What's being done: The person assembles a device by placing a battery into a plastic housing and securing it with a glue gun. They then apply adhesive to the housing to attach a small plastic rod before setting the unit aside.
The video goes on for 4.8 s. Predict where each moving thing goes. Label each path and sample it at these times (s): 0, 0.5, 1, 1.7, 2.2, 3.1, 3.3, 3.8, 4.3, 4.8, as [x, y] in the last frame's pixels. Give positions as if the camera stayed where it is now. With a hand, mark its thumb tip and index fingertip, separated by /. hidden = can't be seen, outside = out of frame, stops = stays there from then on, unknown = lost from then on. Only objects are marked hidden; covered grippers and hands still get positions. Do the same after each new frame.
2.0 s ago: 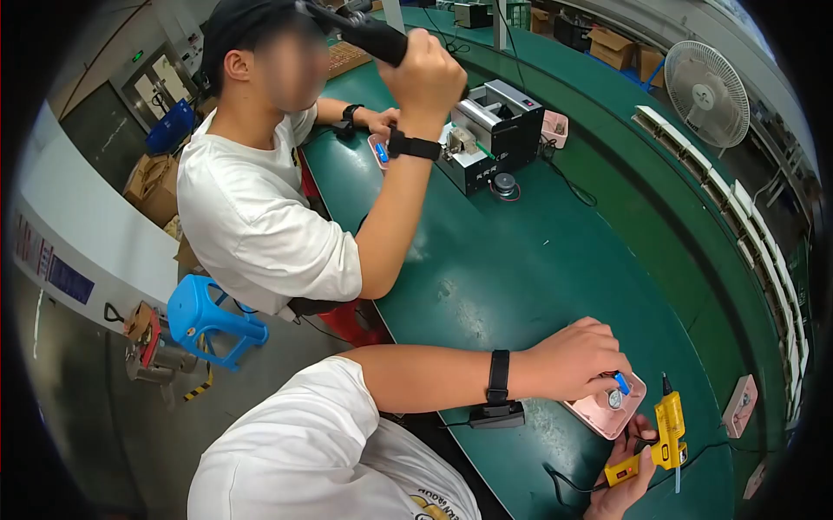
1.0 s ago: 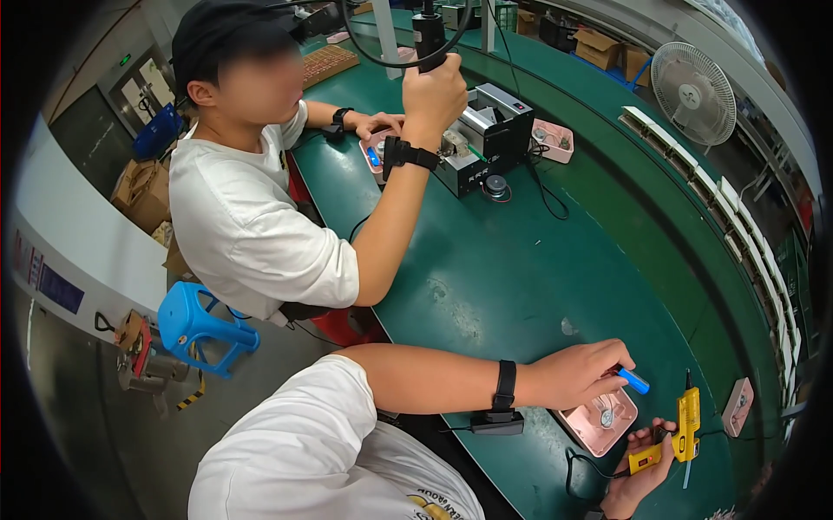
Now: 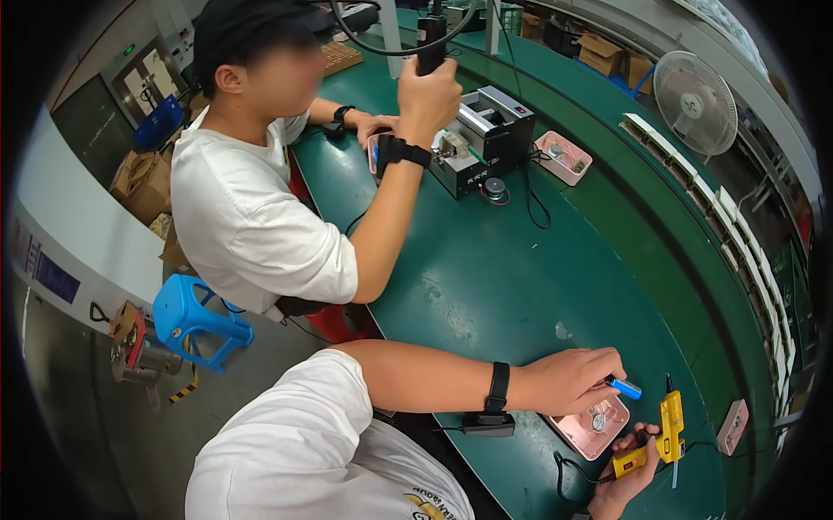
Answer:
yellow hot glue gun: [670, 430] [689, 435] [631, 437] [623, 429] [638, 453] [636, 455] [649, 447] [640, 445] stops
blue cylindrical battery: [625, 387] [617, 372] [617, 370] [615, 377] [615, 385] [609, 401] [606, 402] stops
left hand: [609, 395]/[614, 378] [603, 375]/[604, 358] [595, 370]/[600, 356] [598, 372]/[602, 361] [606, 386]/[606, 373] [604, 403]/[607, 391] [596, 404]/[603, 393] [596, 392]/[607, 385] [599, 381]/[614, 367] [592, 387]/[594, 381]
right hand: [657, 438]/[652, 426] [678, 453]/[665, 437] [615, 455]/[615, 443] [600, 441]/[603, 431] [613, 464]/[618, 460] [615, 466]/[620, 457] [630, 460]/[630, 451] [625, 459]/[625, 446] [622, 460]/[622, 448] [618, 457]/[622, 447]

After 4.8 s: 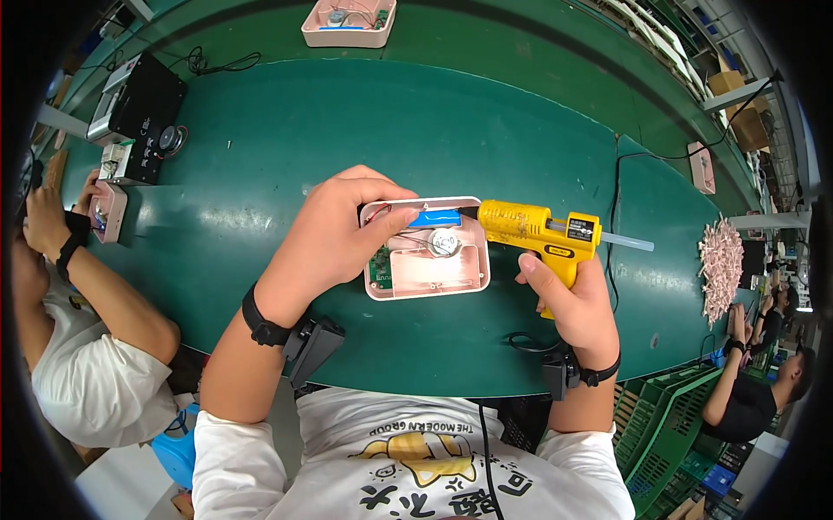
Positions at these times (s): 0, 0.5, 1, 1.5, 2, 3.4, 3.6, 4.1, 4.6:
yellow hot glue gun: [541, 231] [554, 236] [547, 248] [495, 242] [492, 228] [544, 186] [572, 179] [615, 181] [610, 179]
pink plastic housing: [424, 248] [426, 248] [423, 248] [420, 254] [413, 258] [376, 2] [453, 11] stops
blue cylindrical battery: [432, 218] [432, 218] [428, 216] [420, 223] [396, 228] outside [428, 1] stops
pink plastic housing: [349, 21] [349, 21] [349, 21] [349, 21] [349, 21] [349, 21] [349, 21] [523, 109] [411, 326]
blue cylindrical battery: [341, 29] [341, 29] [341, 29] [341, 29] [341, 29] [341, 29] [341, 29] [509, 136] [435, 319]
left hand: [410, 214]/[410, 203] [411, 211]/[411, 205] [409, 212]/[411, 204] [384, 242]/[420, 201] [394, 236]/[422, 203] [316, 31]/[311, 9] [414, 49]/[424, 28] [454, 152]/[444, 142] [408, 334]/[399, 322]
right hand: [523, 263]/[521, 245] [522, 280]/[532, 252] [516, 291]/[528, 262] [471, 294]/[477, 269] [463, 275]/[474, 263] [557, 207]/[517, 212] [577, 199]/[537, 197] [608, 201]/[580, 185] [608, 202]/[579, 186]

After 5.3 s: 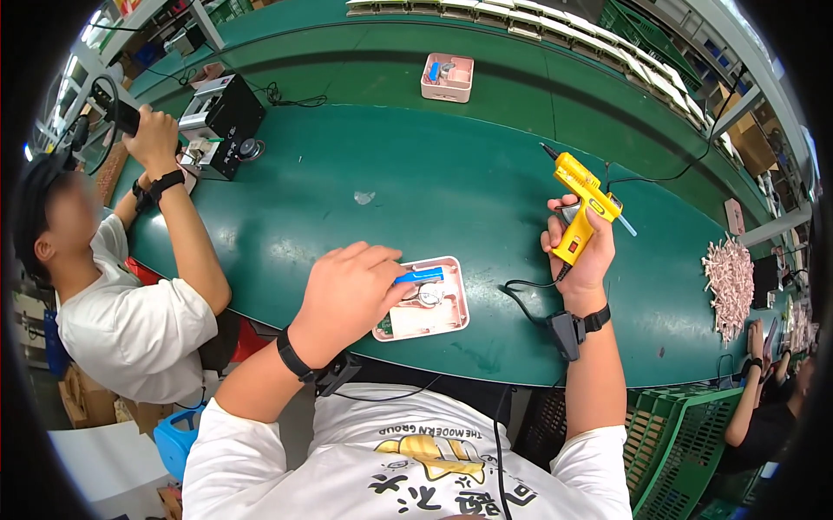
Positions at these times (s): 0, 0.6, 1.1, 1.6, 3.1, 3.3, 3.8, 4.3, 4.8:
yellow hot glue gun: [587, 188] [554, 278] [554, 304] [558, 304] [463, 310] [486, 310] [519, 313] [521, 322] [518, 305]
pink plastic housing: [420, 299] [395, 314] [395, 314] [395, 314] [395, 314] [395, 314] [395, 314] [395, 314] [403, 319]
blue cylindrical battery: [419, 276] [440, 280] [451, 279] [449, 275] [415, 248] [403, 249] [428, 291] stops
left hand: [407, 290]/[399, 277] [408, 301]/[398, 291] [412, 294]/[404, 283] [412, 293]/[403, 283] [394, 264]/[399, 243] [387, 271]/[391, 249] [410, 307]/[404, 286] [418, 313]/[410, 300] [411, 296]/[410, 286]
right hand: [593, 208]/[567, 199] [552, 305]/[537, 299] [543, 336]/[532, 329] [546, 335]/[533, 327] [444, 343]/[449, 325] [468, 347]/[473, 333] [493, 342]/[506, 330] [499, 350]/[508, 328] [496, 329]/[502, 317]

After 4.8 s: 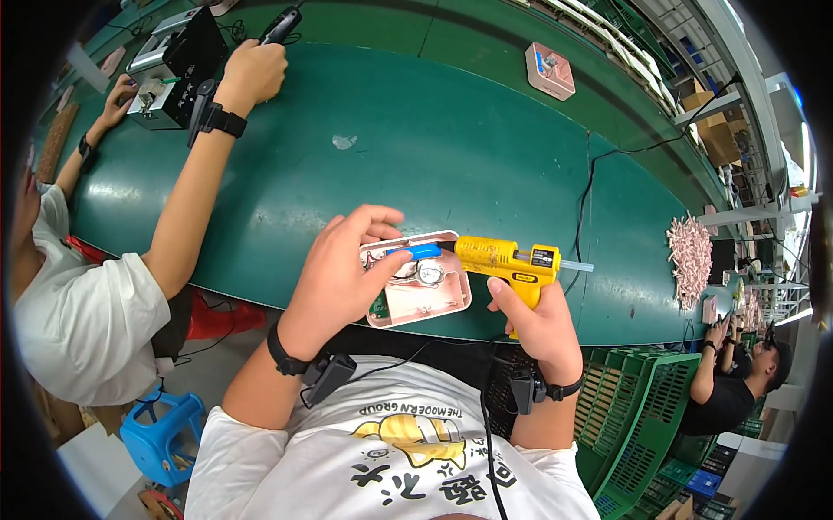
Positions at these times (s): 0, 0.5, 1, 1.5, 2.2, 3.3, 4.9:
yellow hot glue gun: [510, 261] [518, 275] [520, 278] [470, 283] [557, 253] [542, 135] [543, 149]
pink plastic housing: [415, 279] [416, 279] [411, 274] [403, 273] [409, 278] [555, 45] [555, 45]
blue cylindrical battery: [415, 252] [420, 249] [409, 246] [400, 246] [406, 248] [552, 34] [552, 34]
left hand: [398, 252]/[397, 242] [402, 251]/[404, 240] [388, 258]/[398, 240] [368, 279]/[406, 237] [359, 267]/[386, 237] [417, 145]/[429, 122] [411, 156]/[434, 148]
right hand: [491, 286]/[491, 274] [499, 297]/[498, 283] [497, 302]/[495, 287] [457, 313]/[452, 295] [530, 283]/[521, 270] [537, 153]/[524, 148] [542, 171]/[523, 163]

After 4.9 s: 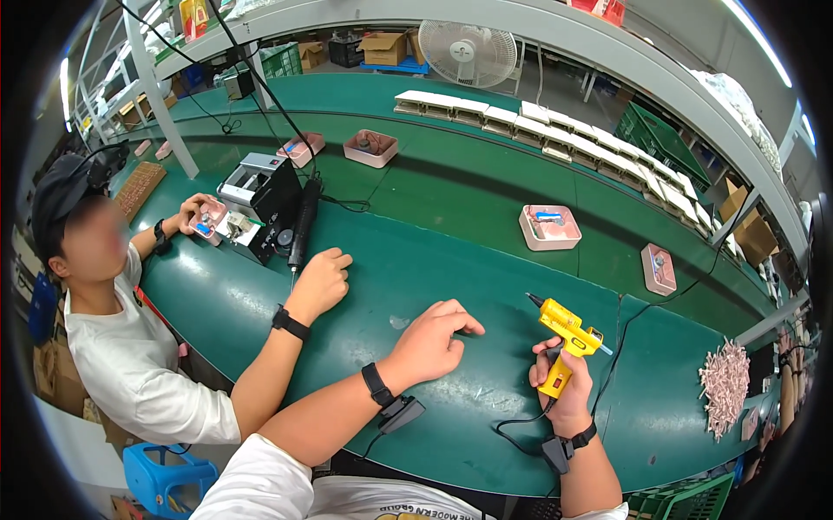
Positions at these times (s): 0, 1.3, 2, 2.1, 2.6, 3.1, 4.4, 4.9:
pink plastic housing: [371, 148] [371, 148] [371, 148] [371, 148] [371, 148] [371, 148] [459, 193] [475, 336]
blue cylindrical battery: hidden hidden hidden hidden hidden hidden [433, 180] [454, 311]
left hand: [455, 337]/[476, 331] [457, 343]/[475, 338] [450, 339]/[477, 329] [452, 337]/[479, 327] [458, 333]/[479, 328] [458, 333]/[476, 328] [437, 201]/[411, 188] [431, 349]/[429, 303]
right hand: [568, 351]/[553, 343] [561, 354]/[548, 343] [573, 348]/[558, 341] [575, 346]/[560, 339] [581, 338]/[562, 332] [573, 350]/[557, 342] [557, 342]/[547, 332] [569, 345]/[556, 334]

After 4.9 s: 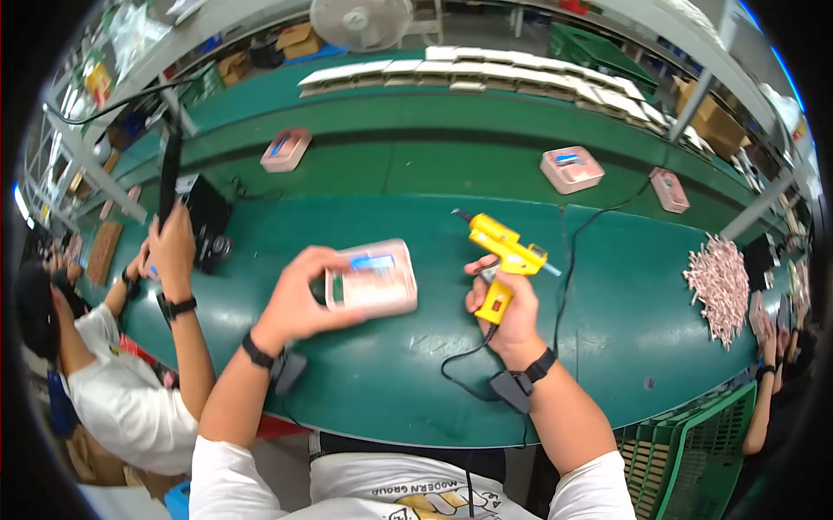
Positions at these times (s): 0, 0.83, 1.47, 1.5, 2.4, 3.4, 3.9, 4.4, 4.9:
yellow hot glue gun: [508, 246] [483, 339] [400, 383] [400, 383] [462, 391] [466, 389] [462, 391] [465, 399] [451, 402]
pink plastic housing: [371, 279] [360, 402] [370, 397] [370, 397] [370, 397] [370, 397] [374, 399] stops
blue cylindrical battery: [371, 263] [371, 379] [348, 341] [348, 341] [366, 368] [372, 377] stops
left hand: [357, 306]/[345, 261] [354, 385]/[342, 383] [338, 363]/[333, 363] [338, 363]/[333, 363] [351, 380]/[350, 366] [357, 384]/[354, 376] [355, 376]/[353, 367] [359, 379]/[363, 368] [355, 383]/[364, 368]
right hand: [502, 269]/[486, 260] [488, 395]/[472, 366] [393, 416]/[397, 400] [393, 416]/[397, 400] [442, 420]/[448, 399] [446, 420]/[451, 420] [439, 419]/[450, 417] [442, 424]/[448, 407] [426, 432]/[434, 420]

